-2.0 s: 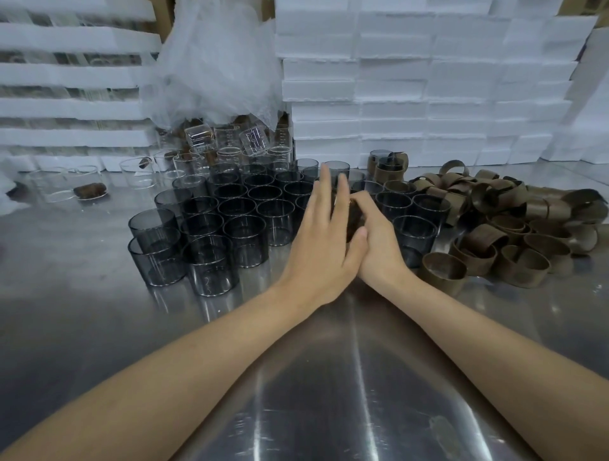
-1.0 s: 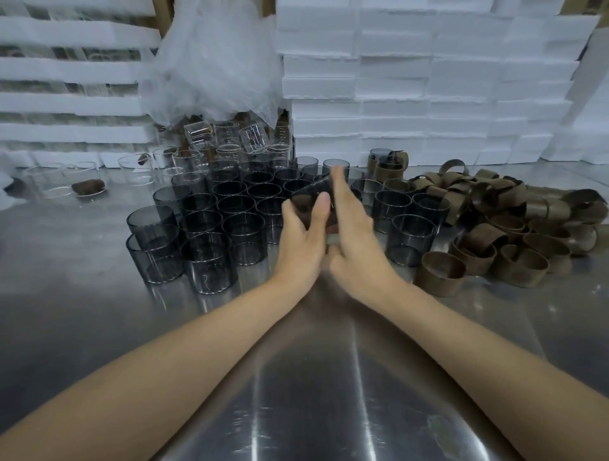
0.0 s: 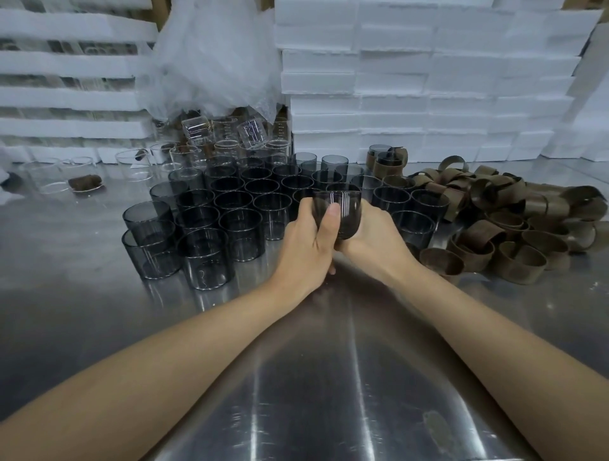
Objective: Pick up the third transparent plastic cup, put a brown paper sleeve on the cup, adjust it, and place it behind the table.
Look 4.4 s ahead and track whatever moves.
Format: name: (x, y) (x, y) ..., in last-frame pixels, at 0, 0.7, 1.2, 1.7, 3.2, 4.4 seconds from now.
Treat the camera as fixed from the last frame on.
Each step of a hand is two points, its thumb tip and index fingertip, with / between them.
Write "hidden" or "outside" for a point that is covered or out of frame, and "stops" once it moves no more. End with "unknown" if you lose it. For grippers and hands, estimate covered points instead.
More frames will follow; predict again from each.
smoky transparent plastic cup: (337, 212) (319, 199) (335, 207) (353, 192) (340, 206) (346, 231)
brown paper sleeve: (441, 263) (441, 263) (441, 263) (441, 263) (441, 263) (381, 272)
left hand: (338, 202)/(331, 216) (313, 187)/(321, 207) (307, 188)/(347, 209) (369, 230)/(368, 193) (337, 195)/(324, 161) (335, 201)/(349, 212)
right hand: (331, 231)/(332, 236) (364, 180)/(317, 190) (314, 240)/(331, 183) (350, 207)/(357, 202) (314, 236)/(350, 170) (388, 253)/(397, 263)

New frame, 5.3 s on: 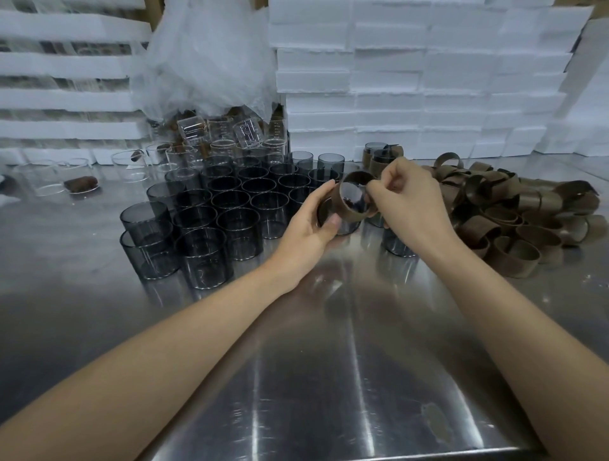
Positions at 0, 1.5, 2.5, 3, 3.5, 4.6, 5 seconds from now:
smoky transparent plastic cup: (340, 213) (338, 209) (329, 201) stops
brown paper sleeve: (354, 196) (339, 205) (329, 197) (329, 201) (333, 201) (335, 185) (332, 194)
left hand: (339, 216)/(336, 187) (333, 213)/(331, 185) (323, 207)/(326, 185) (324, 224)/(330, 191) (321, 231)/(331, 184) (321, 184)/(338, 194) (311, 186)/(331, 199)
right hand: (372, 184)/(379, 189) (353, 190)/(339, 179) (340, 190)/(332, 219) (346, 203)/(333, 176) (353, 198)/(332, 180) (353, 181)/(332, 187) (356, 182)/(330, 191)

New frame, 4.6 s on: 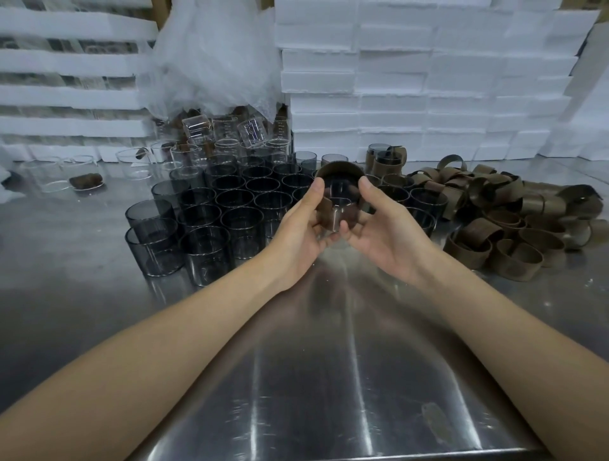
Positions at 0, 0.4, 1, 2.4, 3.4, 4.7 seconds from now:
smoky transparent plastic cup: (339, 202) (336, 205) (347, 197) (345, 211) (338, 205) (356, 157)
brown paper sleeve: (339, 185) (336, 194) (347, 199) (345, 213) (338, 207) (354, 164)
left hand: (326, 184)/(342, 194) (315, 186)/(334, 199) (330, 194)/(327, 183) (350, 240)/(327, 205) (349, 232)/(328, 184) (358, 149)/(352, 152)
right hand: (357, 181)/(336, 187) (360, 183)/(334, 191) (346, 195)/(333, 181) (344, 239)/(370, 203) (351, 217)/(351, 186) (358, 158)/(363, 152)

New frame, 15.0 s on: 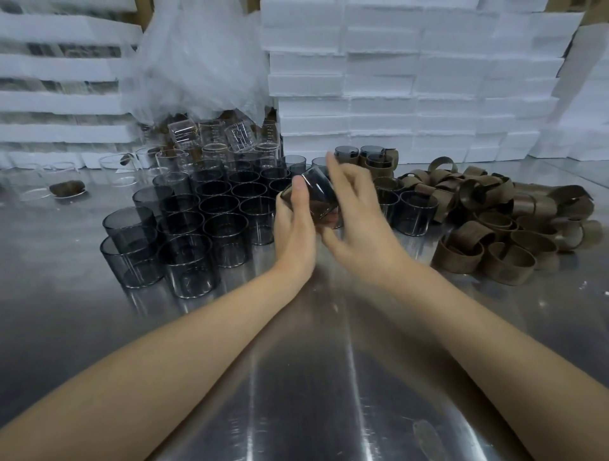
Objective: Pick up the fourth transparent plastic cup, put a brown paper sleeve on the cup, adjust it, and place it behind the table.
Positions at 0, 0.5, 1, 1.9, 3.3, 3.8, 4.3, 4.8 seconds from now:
smoky transparent plastic cup: (312, 197) (325, 204) (343, 210) (344, 213) (342, 207) (338, 205) (352, 189) (352, 206)
left hand: (298, 177)/(314, 188) (336, 190)/(326, 193) (313, 191)/(325, 174) (323, 181)/(344, 204) (361, 217)/(331, 169) (307, 194)/(331, 189) (351, 214)/(326, 171) (347, 214)/(346, 196)

